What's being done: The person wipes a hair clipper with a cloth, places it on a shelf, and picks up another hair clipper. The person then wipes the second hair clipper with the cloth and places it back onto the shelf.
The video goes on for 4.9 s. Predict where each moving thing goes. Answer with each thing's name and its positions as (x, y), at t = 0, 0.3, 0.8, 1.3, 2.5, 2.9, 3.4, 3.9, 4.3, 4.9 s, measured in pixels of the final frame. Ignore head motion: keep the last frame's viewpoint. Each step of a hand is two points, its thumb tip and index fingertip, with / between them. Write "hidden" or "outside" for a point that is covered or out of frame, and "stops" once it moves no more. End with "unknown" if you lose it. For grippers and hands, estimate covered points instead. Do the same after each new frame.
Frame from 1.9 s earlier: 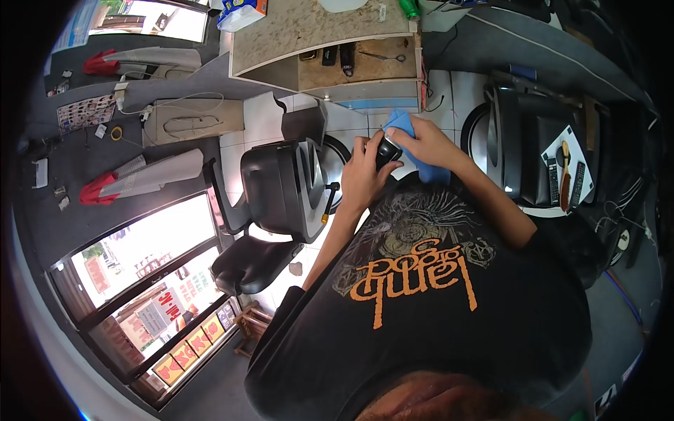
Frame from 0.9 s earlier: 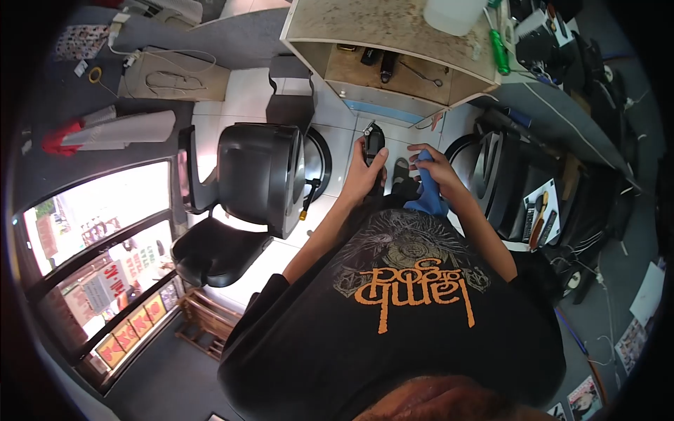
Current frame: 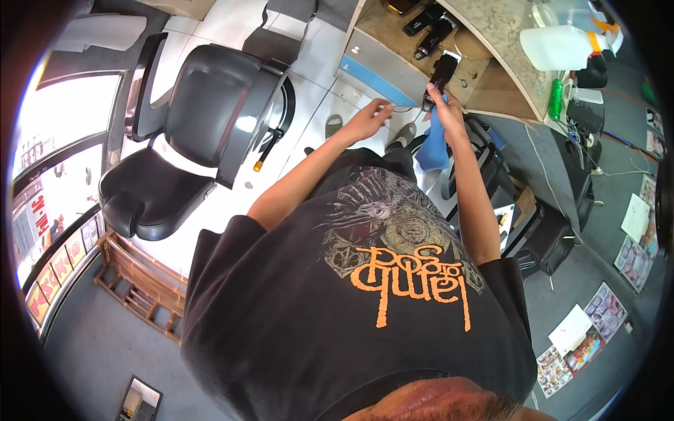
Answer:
black hair clipper: (442, 73) (444, 64) (442, 52) (444, 50) (441, 58) stops
blue cloth: (433, 145) (441, 128) (451, 114) (451, 106) (401, 128) (440, 131) (445, 129) (396, 105) (367, 94) (359, 84)
left hand: (392, 107)/(390, 106) (359, 109)/(356, 109) (357, 111)/(354, 112) (363, 118)/(360, 117) (415, 112)/(401, 124) (442, 116)/(434, 121) (443, 126)/(435, 125) (375, 90)/(368, 94) (336, 62)/(334, 77) (361, 77)/(359, 65)
right hand: (429, 86)/(426, 95) (434, 72)/(432, 79) (435, 54)/(432, 72) (449, 52)/(447, 69) (448, 127)/(439, 122) (466, 127)/(453, 125) (454, 124)/(438, 115) (421, 93)/(405, 91) (406, 83)/(397, 88) (487, 53)/(497, 48)

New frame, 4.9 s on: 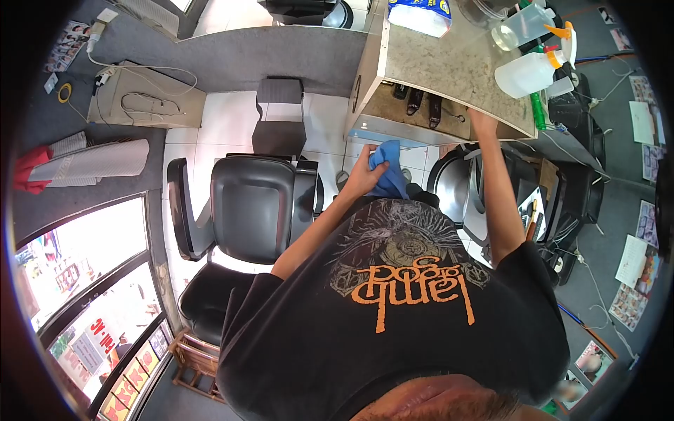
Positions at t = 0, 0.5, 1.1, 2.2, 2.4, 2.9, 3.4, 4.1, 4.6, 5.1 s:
blue cloth: (389, 169) (386, 164) (394, 164) (391, 164) (393, 163) (400, 162) (410, 160) (392, 198) (396, 188) (369, 174)
orange and gray hair clipper: hidden hidden hidden hidden hidden hidden (468, 133) (396, 161) (338, 156) (372, 201)
left hand: (388, 163)/(381, 152) (385, 160)/(374, 149) (394, 160)/(382, 151) (391, 161)/(381, 152) (394, 158)/(383, 148) (401, 156)/(390, 146) (413, 145)/(406, 140) (407, 164)/(404, 168) (350, 151)/(350, 142) (348, 179)/(370, 175)
right hand: (471, 93)/(476, 84) (475, 76)/(479, 70) (477, 76)/(482, 68) (479, 79)/(486, 71) (476, 81)/(484, 73) (474, 94)/(484, 88) (489, 147)/(491, 140) (433, 145)/(417, 135) (396, 188)/(391, 173) (375, 194)/(372, 174)

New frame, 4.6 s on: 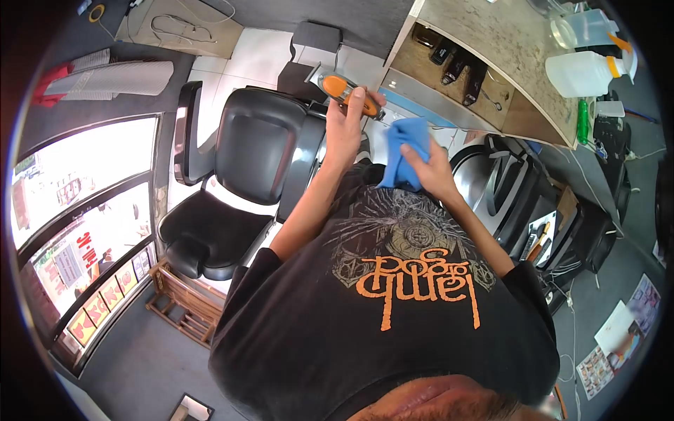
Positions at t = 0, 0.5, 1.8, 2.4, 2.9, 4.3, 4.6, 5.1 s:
blue cloth: (405, 148) (376, 120) (389, 158) (424, 120) (421, 164) (430, 134) (440, 121) (403, 140)
orange and gray hair clipper: (347, 94) (374, 156) (364, 123) (379, 120) (368, 118) (399, 152) (393, 157) (383, 160)
left hand: (360, 90)/(365, 84) (352, 123)/(381, 128) (343, 107)/(382, 139) (359, 99)/(392, 110) (346, 88)/(388, 98) (399, 134)/(404, 153) (388, 125)/(414, 157) (398, 148)/(405, 161)
right hand: (405, 148)/(404, 131) (378, 145)/(379, 120) (405, 169)/(394, 149) (414, 125)/(424, 102) (425, 154)/(421, 140) (412, 127)/(408, 112) (457, 93)/(429, 92) (410, 130)/(404, 122)

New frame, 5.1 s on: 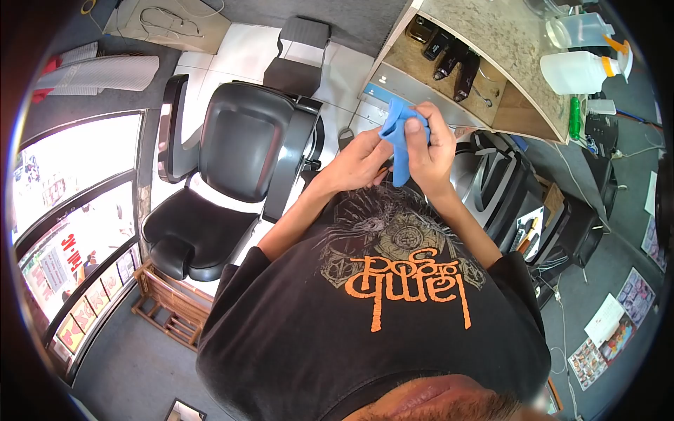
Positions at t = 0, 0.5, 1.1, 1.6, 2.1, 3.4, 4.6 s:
blue cloth: (401, 131) (432, 124) (431, 115) (406, 123) (398, 106) (412, 121) (405, 126)
orange and gray hair clipper: (381, 150) (370, 152) (374, 145) (393, 138) (391, 133) (355, 136) (372, 127)
left hand: (396, 138)/(402, 153) (372, 125)/(393, 123) (380, 121)/(383, 121) (398, 138)/(387, 123) (400, 137)/(380, 110) (347, 102)/(385, 118) (370, 109)/(373, 115)
right hand: (410, 120)/(402, 113) (470, 102)/(441, 87) (469, 100)/(434, 85) (416, 110)/(397, 108) (407, 106)/(393, 95) (413, 107)/(413, 101) (394, 119)/(401, 111)

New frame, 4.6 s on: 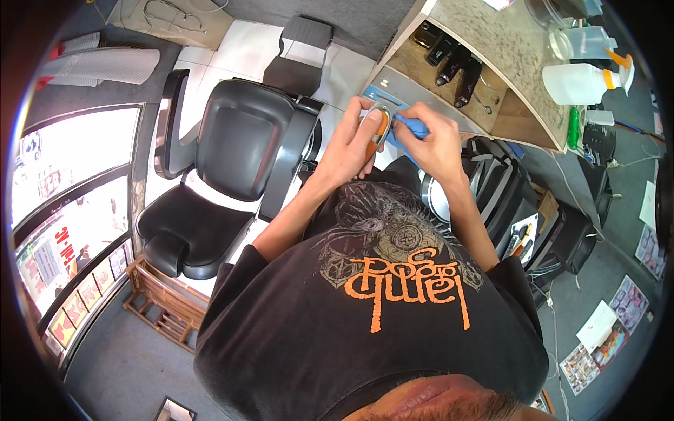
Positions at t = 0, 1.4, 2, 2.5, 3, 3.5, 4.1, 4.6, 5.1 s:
blue cloth: (409, 131) (413, 106) (397, 149) (401, 104) (402, 114) (416, 113) (417, 115) (406, 131) (402, 127)
orange and gray hair clipper: (377, 131) (379, 126) (364, 116) (383, 129) (392, 139) (384, 132) (386, 138) (383, 142) (375, 132)
left hand: (376, 112)/(378, 118) (374, 98)/(395, 101) (337, 88)/(365, 89) (379, 111)/(384, 109) (403, 147)/(392, 119) (392, 139)/(381, 120) (394, 142)/(386, 127) (397, 144)/(389, 127) (390, 134)/(382, 117)
right hand: (399, 123)/(405, 115) (432, 97)/(432, 83) (404, 135)/(399, 112) (410, 99)/(399, 93) (403, 107)/(402, 106) (437, 95)/(415, 93) (440, 98)/(417, 95) (405, 120)/(397, 112) (401, 120)/(393, 116)

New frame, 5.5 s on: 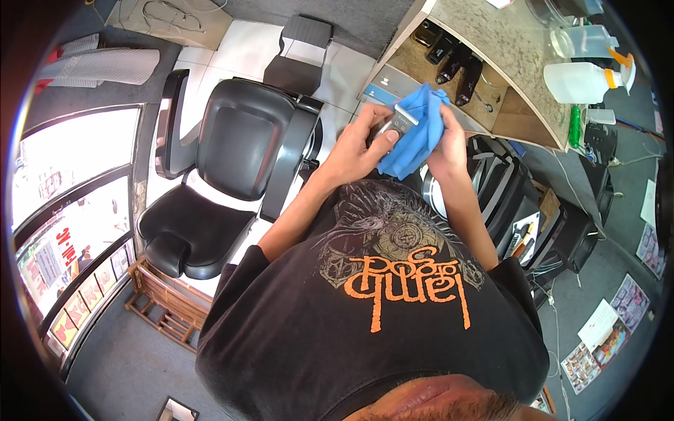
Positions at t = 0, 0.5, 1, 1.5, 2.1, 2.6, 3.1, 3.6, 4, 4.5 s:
blue cloth: (417, 132) (418, 131) (408, 131) (413, 132) (413, 130) (412, 122) (405, 120) (409, 123) (409, 134) (409, 132)
orange and gray hair clipper: (388, 132) (383, 130) (379, 138) (362, 140) (366, 143) (372, 150) (371, 153) (376, 153) (375, 147) (374, 145)
left hand: (393, 133)/(390, 119) (388, 128)/(388, 117) (392, 140)/(389, 122) (352, 99)/(382, 125) (352, 99)/(391, 126) (372, 108)/(394, 144) (381, 114)/(395, 150) (382, 116)/(400, 149) (380, 113)/(394, 145) (373, 108)/(397, 138)
right hand: (439, 103)/(418, 99) (444, 102)/(422, 100) (405, 119)/(396, 116) (439, 102)/(417, 101) (432, 102)/(410, 105) (414, 108)/(397, 104) (400, 119)/(400, 116) (402, 118)/(403, 118) stops

